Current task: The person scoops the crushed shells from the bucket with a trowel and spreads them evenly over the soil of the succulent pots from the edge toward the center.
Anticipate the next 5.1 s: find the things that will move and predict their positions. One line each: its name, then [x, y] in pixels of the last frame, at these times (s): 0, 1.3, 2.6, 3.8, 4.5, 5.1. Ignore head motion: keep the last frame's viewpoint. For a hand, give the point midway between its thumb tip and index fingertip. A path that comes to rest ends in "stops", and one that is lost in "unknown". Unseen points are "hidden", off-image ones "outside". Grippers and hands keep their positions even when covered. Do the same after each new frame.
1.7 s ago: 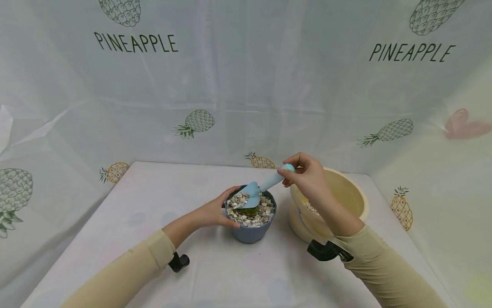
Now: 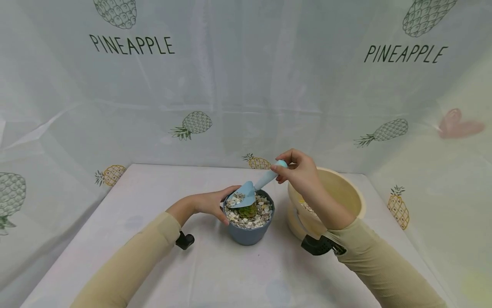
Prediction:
light blue trowel: [256, 187] [260, 186] [316, 177] [342, 192] [325, 199] [323, 204]
left hand: [238, 206] [239, 210] [266, 184] [301, 186] stops
right hand: [276, 164] [279, 162] [354, 160] [364, 187] [343, 198] [343, 202]

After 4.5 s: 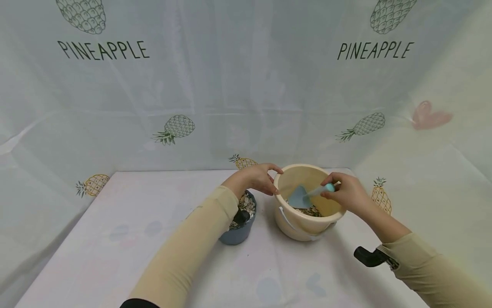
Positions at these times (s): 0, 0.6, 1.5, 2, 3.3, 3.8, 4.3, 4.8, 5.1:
light blue trowel: [308, 195] [306, 200] [306, 203] [312, 198] [313, 178] [284, 175] [257, 181] [244, 190] [241, 191]
left hand: [284, 185] [283, 183] [284, 183] [284, 184] [260, 172] [234, 174] [220, 187] [214, 203] [217, 204]
right hand: [325, 193] [325, 197] [330, 189] [340, 184] [350, 164] [318, 157] [285, 161] [267, 168] [263, 168]

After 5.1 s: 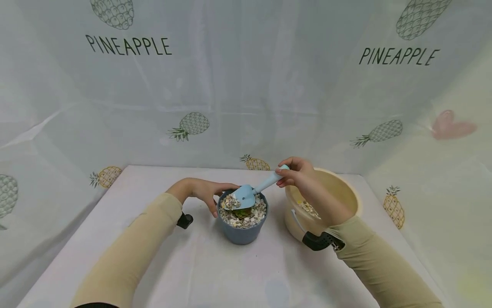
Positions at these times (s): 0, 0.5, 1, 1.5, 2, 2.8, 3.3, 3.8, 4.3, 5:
light blue trowel: [255, 191] [254, 189] [247, 190] [247, 187] [244, 188] [244, 185] [242, 185] [239, 186] [237, 188] [258, 183]
blue succulent pot: [242, 218] [240, 217] [238, 215] [235, 214] [234, 214] [233, 214] [232, 214] stops
left hand: [230, 203] [228, 204] [223, 205] [221, 205] [219, 205] [220, 202] [217, 203] [213, 204] stops
right hand: [278, 169] [276, 168] [269, 167] [267, 165] [263, 167] [264, 165] [261, 165] [257, 167] [256, 173] [283, 169]

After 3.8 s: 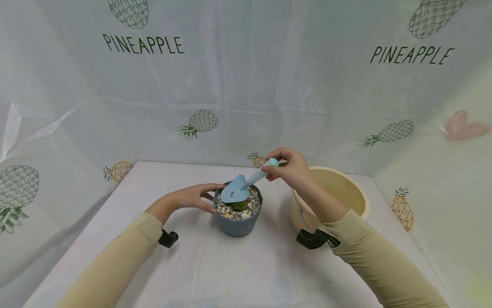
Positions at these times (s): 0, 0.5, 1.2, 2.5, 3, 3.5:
light blue trowel: [248, 183] [245, 185] [266, 180] [344, 190] [340, 205] [339, 208]
left hand: [221, 200] [219, 201] [219, 201] [216, 201] [213, 201] [206, 200]
right hand: [265, 165] [264, 170] [291, 167] [375, 175] [359, 188] [361, 192]

